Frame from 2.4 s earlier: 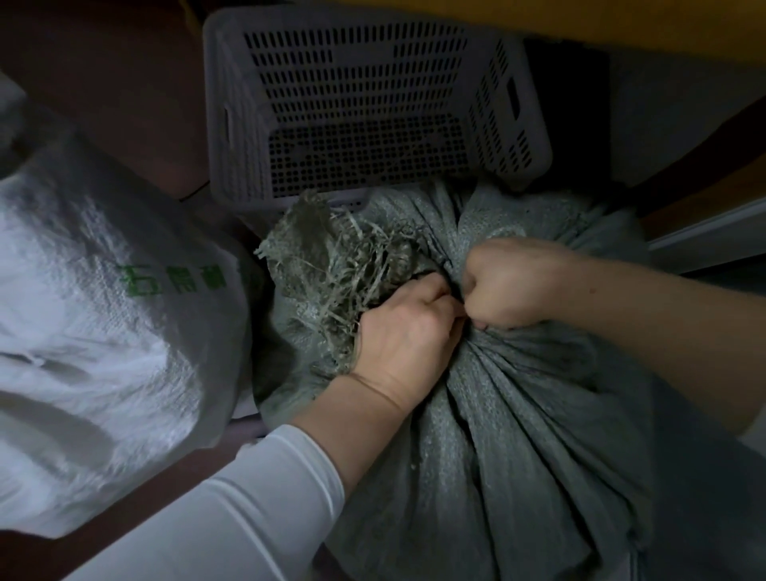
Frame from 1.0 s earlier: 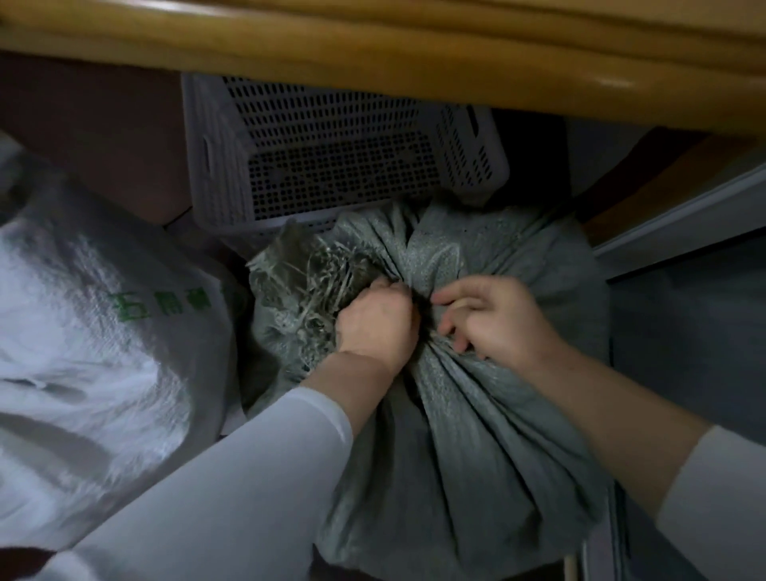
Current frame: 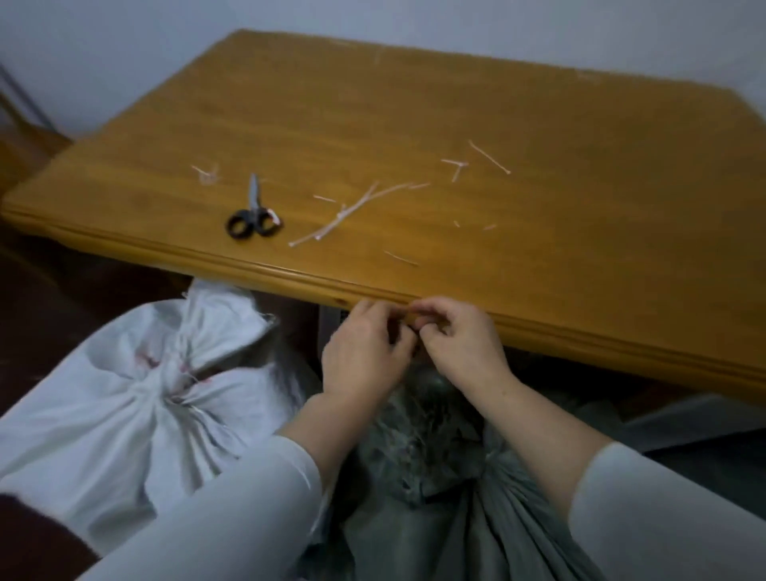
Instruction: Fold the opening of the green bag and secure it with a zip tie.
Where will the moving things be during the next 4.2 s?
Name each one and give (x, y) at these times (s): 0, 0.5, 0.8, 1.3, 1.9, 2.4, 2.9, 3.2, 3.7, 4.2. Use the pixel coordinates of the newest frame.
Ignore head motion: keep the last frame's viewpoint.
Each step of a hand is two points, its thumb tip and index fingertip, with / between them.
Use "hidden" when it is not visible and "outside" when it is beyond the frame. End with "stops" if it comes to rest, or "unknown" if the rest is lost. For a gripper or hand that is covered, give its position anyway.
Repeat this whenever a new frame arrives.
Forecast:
green woven bag: (461, 491) (461, 491) (461, 491) (461, 491) (461, 491) (464, 527) (470, 519) (470, 520) (475, 527) (475, 527)
black-handled scissors: (254, 212) (234, 207) (231, 208) (308, 256) (542, 431) (575, 509) (553, 508) (533, 493) (526, 473) (386, 245)
left hand: (407, 320)/(407, 309) (221, 205)/(218, 200) (234, 221)/(228, 223) (339, 232)/(332, 258) (522, 390)/(534, 417) (504, 453)/(493, 440) (483, 427)/(478, 448) (481, 423)/(477, 440) (452, 458)/(456, 446) (317, 289)/(322, 307)
right hand: (421, 318)/(400, 305) (286, 214)/(280, 209) (269, 220)/(277, 204) (354, 285)/(342, 261) (519, 461)/(524, 466) (557, 499)/(547, 550) (539, 500)/(532, 551) (507, 488)/(517, 523) (505, 516)/(508, 511) (399, 258)/(406, 257)

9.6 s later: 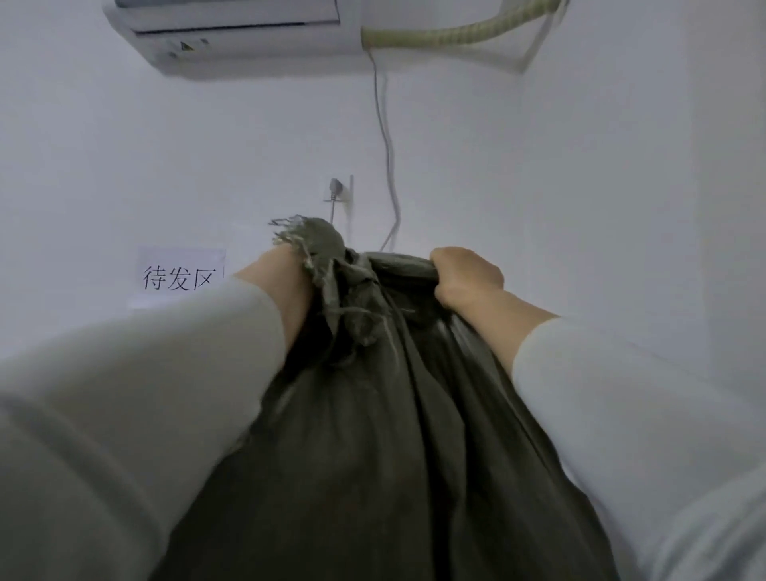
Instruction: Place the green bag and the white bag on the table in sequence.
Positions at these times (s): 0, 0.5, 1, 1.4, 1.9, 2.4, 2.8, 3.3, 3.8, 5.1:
green woven bag: (389, 449) (449, 483) outside outside outside outside outside outside (414, 574) outside
right hand: (448, 275)/(436, 271) (502, 348)/(491, 331) (443, 434)/(464, 423) outside/(458, 561) outside/(526, 567) outside/(567, 547) (492, 571)/(512, 531) (436, 478)/(451, 444) (376, 517)/(372, 470) outside

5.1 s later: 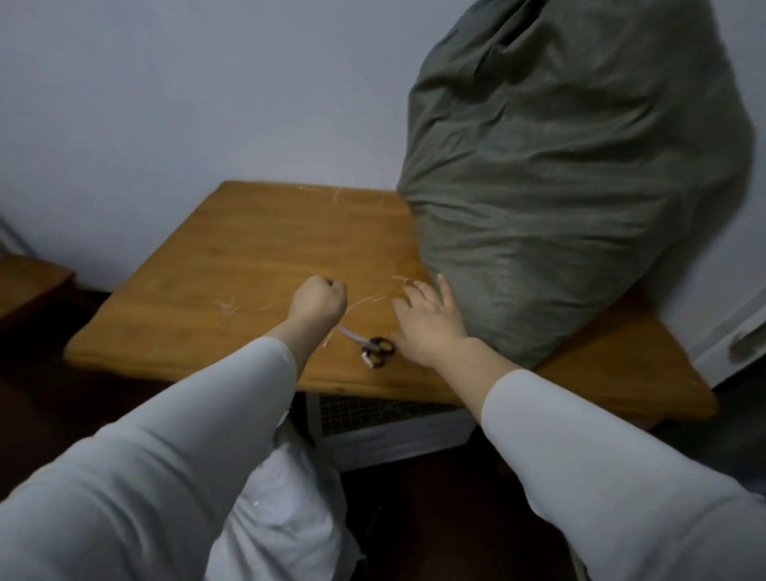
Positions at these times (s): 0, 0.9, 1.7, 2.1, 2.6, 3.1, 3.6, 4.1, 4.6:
white woven bag: (287, 515) (287, 515) (250, 580) (244, 572) (144, 547) outside outside outside (315, 68)
left hand: (333, 283)/(336, 299) (168, 528)/(185, 450) (144, 566)/(160, 533) outside/(91, 569) unknown
right hand: (392, 325)/(393, 296) (189, 533)/(184, 454) (199, 549)/(191, 522) (158, 580)/(144, 538) outside unknown

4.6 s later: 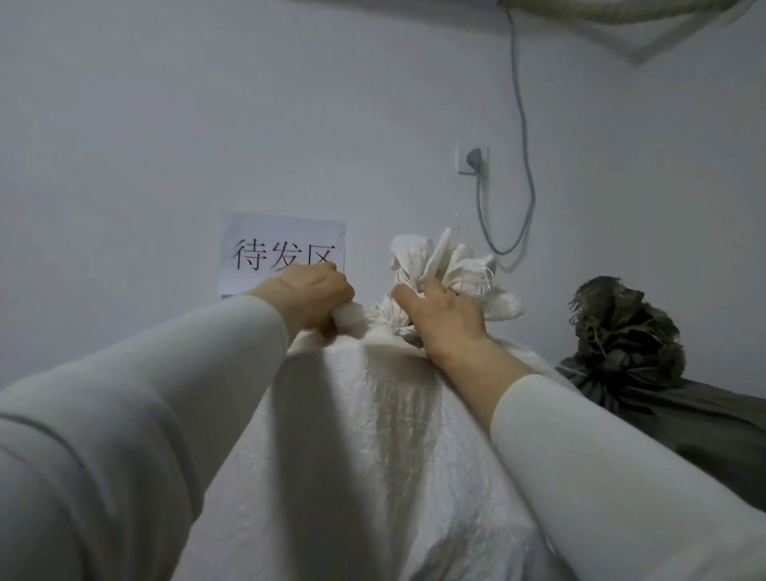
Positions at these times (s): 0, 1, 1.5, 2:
white woven bag: (371, 467) (335, 549) (353, 506) (336, 505)
left hand: (333, 329)/(339, 311) (302, 392)/(284, 359) (341, 406)/(317, 370) (357, 430)/(335, 382)
right hand: (413, 330)/(405, 293) (421, 380)/(454, 379) (361, 442)/(369, 398) (347, 460)/(361, 405)

